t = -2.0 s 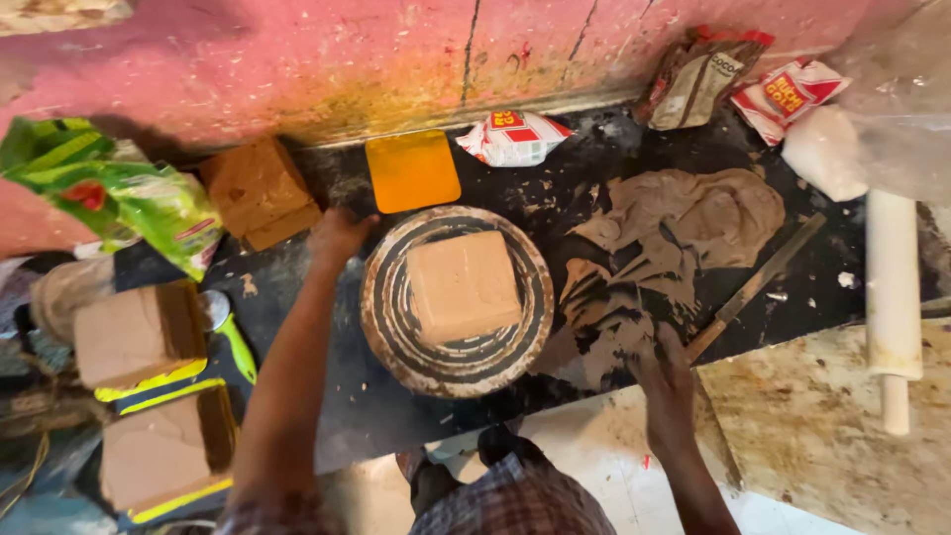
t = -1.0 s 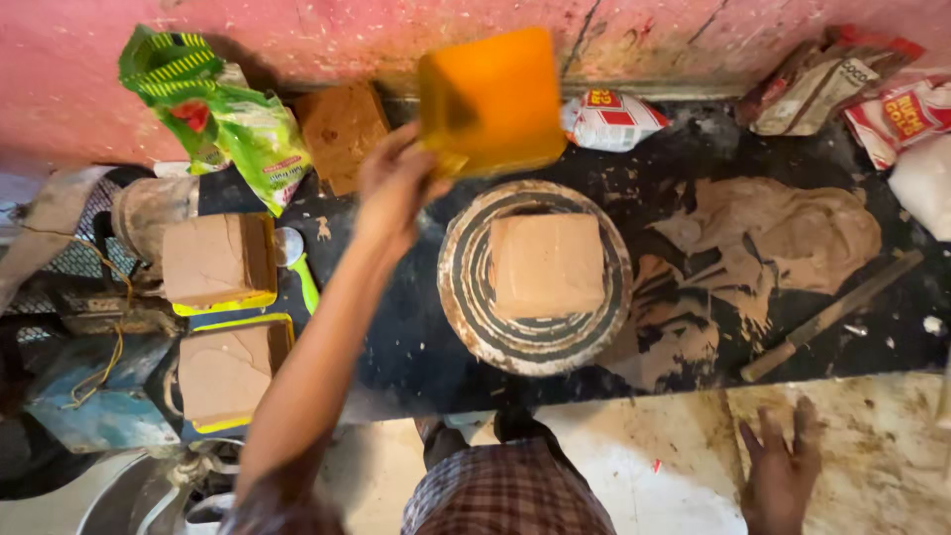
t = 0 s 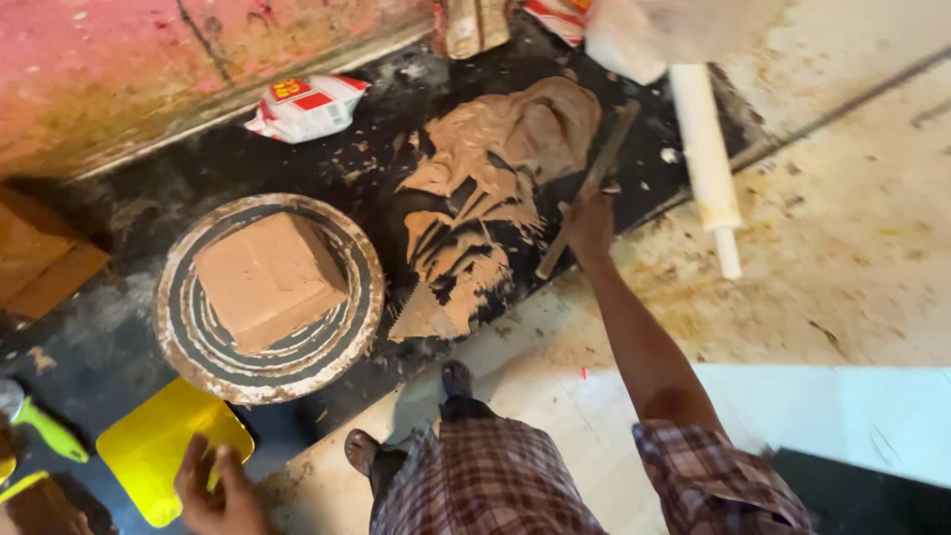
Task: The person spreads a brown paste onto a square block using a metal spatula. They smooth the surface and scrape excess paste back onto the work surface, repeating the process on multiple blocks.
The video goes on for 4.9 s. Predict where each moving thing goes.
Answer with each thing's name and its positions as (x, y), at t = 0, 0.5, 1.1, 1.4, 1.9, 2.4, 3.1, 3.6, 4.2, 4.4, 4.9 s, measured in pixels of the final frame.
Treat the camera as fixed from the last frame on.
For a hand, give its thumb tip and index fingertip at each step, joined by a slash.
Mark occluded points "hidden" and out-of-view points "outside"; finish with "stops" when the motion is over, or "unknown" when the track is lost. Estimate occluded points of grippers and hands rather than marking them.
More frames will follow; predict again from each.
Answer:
long metal spatula with wooden handle: (588, 189) (598, 200) (612, 250) (586, 252) (509, 325) (266, 454) (333, 509) (394, 450) (371, 417) (350, 399) (319, 356)
square chocolate-frosted cake: (270, 279) (270, 279) (270, 279) (270, 279) (270, 279) (270, 279) (270, 279) (270, 279) (270, 279) (270, 279) (246, 263)
round cake turntable: (269, 299) (269, 299) (269, 299) (269, 299) (269, 299) (269, 299) (269, 299) (269, 299) (245, 292) (242, 292) (229, 294)
left hand: (227, 449)/(198, 442) (270, 418)/(224, 418) (238, 426)/(195, 442) (236, 437)/(193, 451) outside outside outside (178, 421)/(175, 394) (198, 398)/(194, 381) stops
right hand: (561, 204)/(591, 194) (599, 195)/(600, 190) (612, 267)/(611, 228) (592, 271)/(581, 237) (523, 334)/(510, 337) (267, 494)/(234, 470) outside/(279, 532) (364, 513)/(363, 501) (342, 476)/(342, 456) (321, 457)/(308, 413) (276, 381)/(259, 340)

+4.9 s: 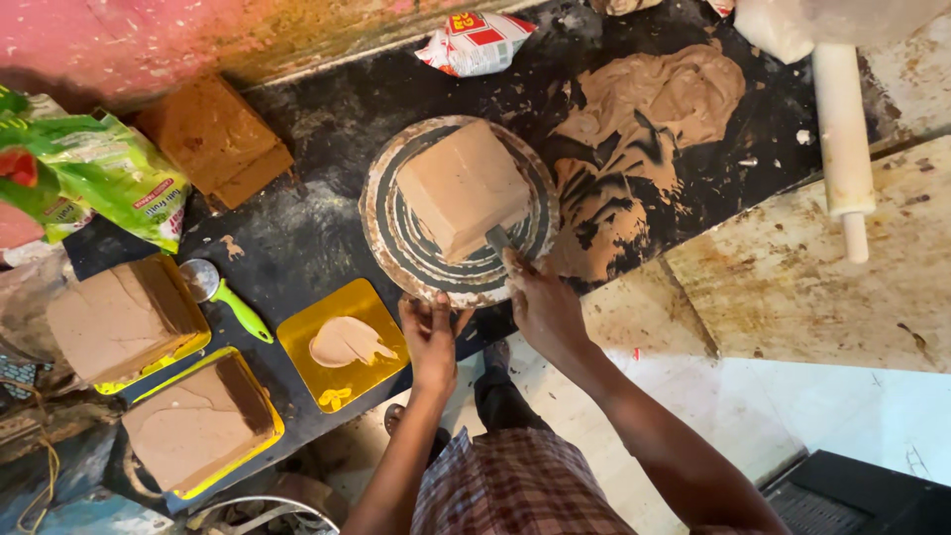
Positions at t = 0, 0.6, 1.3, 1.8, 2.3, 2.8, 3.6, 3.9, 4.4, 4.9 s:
long metal spatula with wooden handle: (528, 279) (530, 279) (511, 327) (408, 453) (398, 439) (395, 435) (399, 440) (403, 439) (409, 456) (414, 465)
square chocolate-frosted cake: (464, 189) (461, 182) (424, 208) (330, 346) (346, 332) stops
left hand: (442, 298)/(427, 286) (439, 295)/(428, 285) (409, 341)/(401, 322) (339, 471)/(314, 441) (359, 460)/(331, 425) (361, 459)/(331, 423) (354, 458)/(324, 424) (342, 465)/(325, 422) (339, 464)/(321, 422) (345, 425)/(339, 414)
right hand: (518, 290)/(507, 251) (523, 289)/(511, 251) (494, 334)/(490, 312) (400, 465)/(387, 435) (390, 450)/(382, 418) (384, 443)/(379, 411) (384, 448)/(378, 420) (394, 450)/(384, 417) (401, 472)/(393, 433) (400, 474)/(391, 441)

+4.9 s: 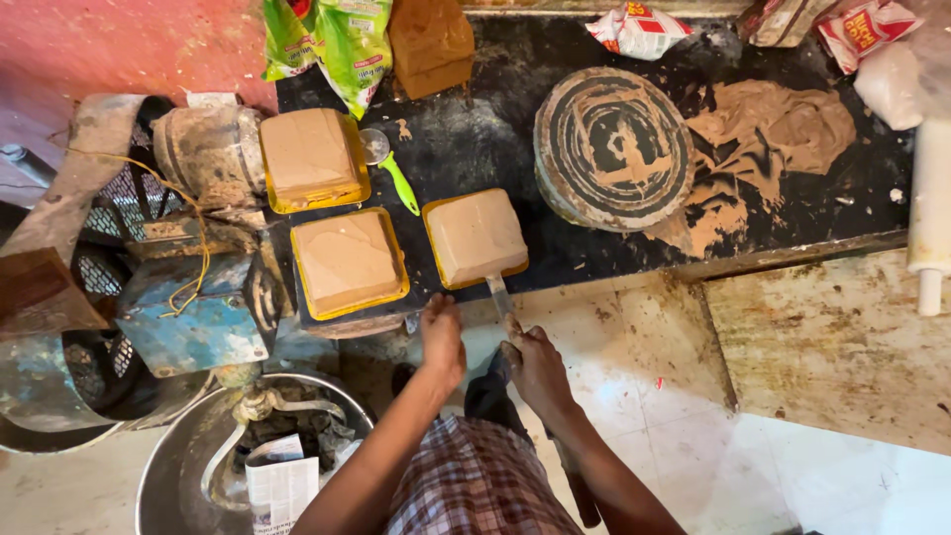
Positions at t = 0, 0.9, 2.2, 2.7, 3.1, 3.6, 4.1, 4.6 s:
square gold cake board: (474, 245) (476, 245) (472, 239) (473, 246) (471, 246) (458, 247) stops
long metal spatula with wooden handle: (520, 345) (521, 342) (524, 347) (610, 425) (632, 399) (665, 352) (677, 352) (676, 350)
square chocolate-frosted cake: (477, 235) (477, 235) (477, 235) (474, 238) (467, 241) (451, 242) (446, 245) (454, 240)
left hand: (454, 306)/(451, 296) (453, 299)/(449, 287) (453, 280)/(450, 278) (452, 288)/(446, 285) (446, 289)/(435, 286) (474, 315)/(435, 291) (479, 312)/(445, 288) (484, 314)/(461, 287)
right hand: (507, 348)/(506, 319) (506, 347)/(508, 315) (509, 353)/(513, 317) (596, 447)/(602, 424) (617, 414)/(624, 375) (660, 375)/(660, 364) (675, 374)/(677, 366) (678, 376)/(675, 364)

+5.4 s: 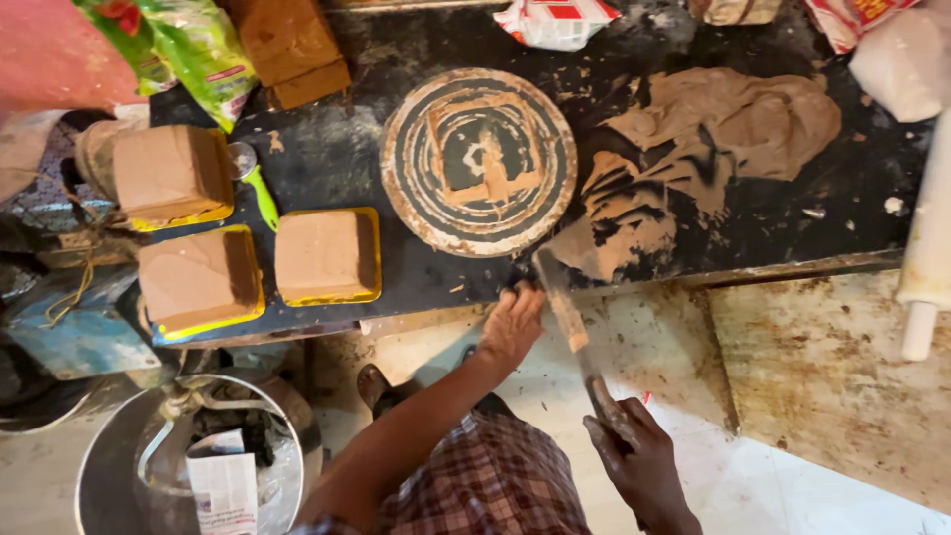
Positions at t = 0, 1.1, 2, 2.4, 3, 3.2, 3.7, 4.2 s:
long metal spatula with wooden handle: (596, 386) (501, 282) (506, 295) (518, 273) (501, 298) (585, 276) (694, 297) (598, 334)
round cake turntable: (478, 162) (443, 150) (447, 138) (444, 132) (499, 148) (493, 156) stops
left hand: (541, 328)/(536, 295) (464, 277)/(474, 272) (399, 189)/(412, 204) (381, 170)/(405, 176) (400, 211)/(442, 226) (409, 239)/(460, 249) (422, 274)/(436, 271) (405, 233)/(399, 219)
right hand: (588, 423)/(598, 380) (498, 251)/(493, 227) (499, 277)/(503, 249) (512, 260)/(514, 234) (483, 284)/(486, 241) (583, 297)/(575, 281) (679, 314)/(695, 291) (592, 335)/(594, 312)

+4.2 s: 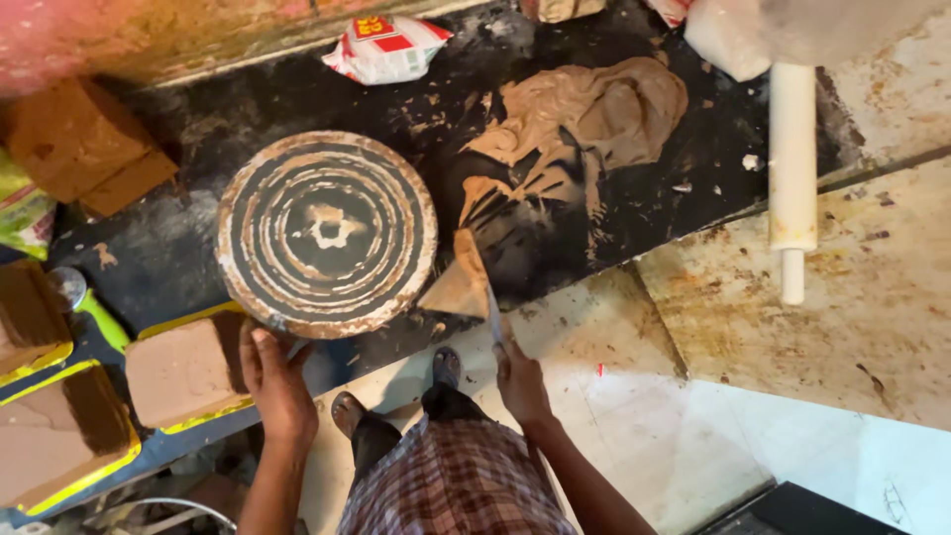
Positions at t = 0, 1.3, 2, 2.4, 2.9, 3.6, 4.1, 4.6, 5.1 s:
long metal spatula with wooden handle: (510, 357) (625, 284) (534, 321) (540, 278) (527, 314) (531, 313) (565, 304) (577, 328) (542, 274)
triangular icing scraper: (453, 291) (461, 122) (378, 124) stops
square brown sponge cake layer: (74, 141) (74, 141) (74, 141) (74, 141) (31, 115) (33, 124) (276, 246) (299, 243) (299, 243)
left hand: (258, 339)/(255, 318) (458, 134)/(453, 134) (392, 211)/(390, 147) (38, 197)/(46, 196) (4, 114)/outside outside/(8, 161) (265, 274)/(199, 268) (240, 270)/(204, 247) (225, 293)/(181, 259)
right hand: (504, 360)/(501, 335) (619, 298)/(634, 265) (528, 317)/(528, 287) (529, 291)/(533, 285) (520, 324)/(523, 321) (523, 300)/(521, 305) (554, 290)/(552, 294) (570, 316)/(577, 290) (538, 277)/(539, 242)

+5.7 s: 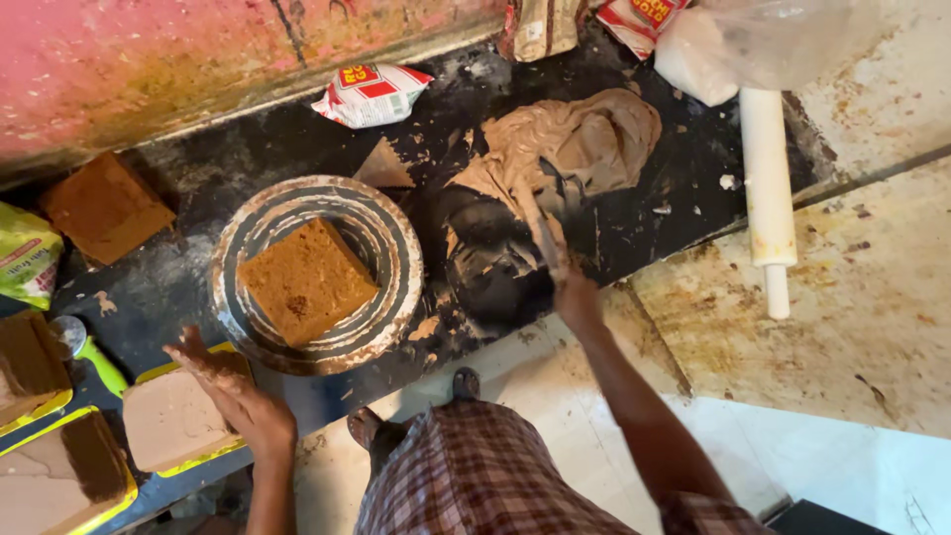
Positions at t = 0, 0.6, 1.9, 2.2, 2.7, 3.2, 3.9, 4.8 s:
long metal spatula with wooden handle: (575, 297) (574, 337) (590, 360) (586, 336) (555, 333) (543, 411) (404, 353) (417, 359)
left hand: (225, 377)/(167, 347) (226, 381)/(167, 355) (219, 351)/(233, 324) (156, 363)/(197, 331) (225, 350)/(213, 328) (251, 355)/(218, 320) (300, 372)/(255, 312) (295, 368)/(250, 312)
right hand: (561, 276)/(555, 249) (568, 346)/(559, 314) (591, 370)/(583, 341) (587, 352)/(587, 335) (552, 320)/(553, 290) (535, 401)/(530, 398) (411, 388)/(405, 369) (397, 362)/(376, 325)

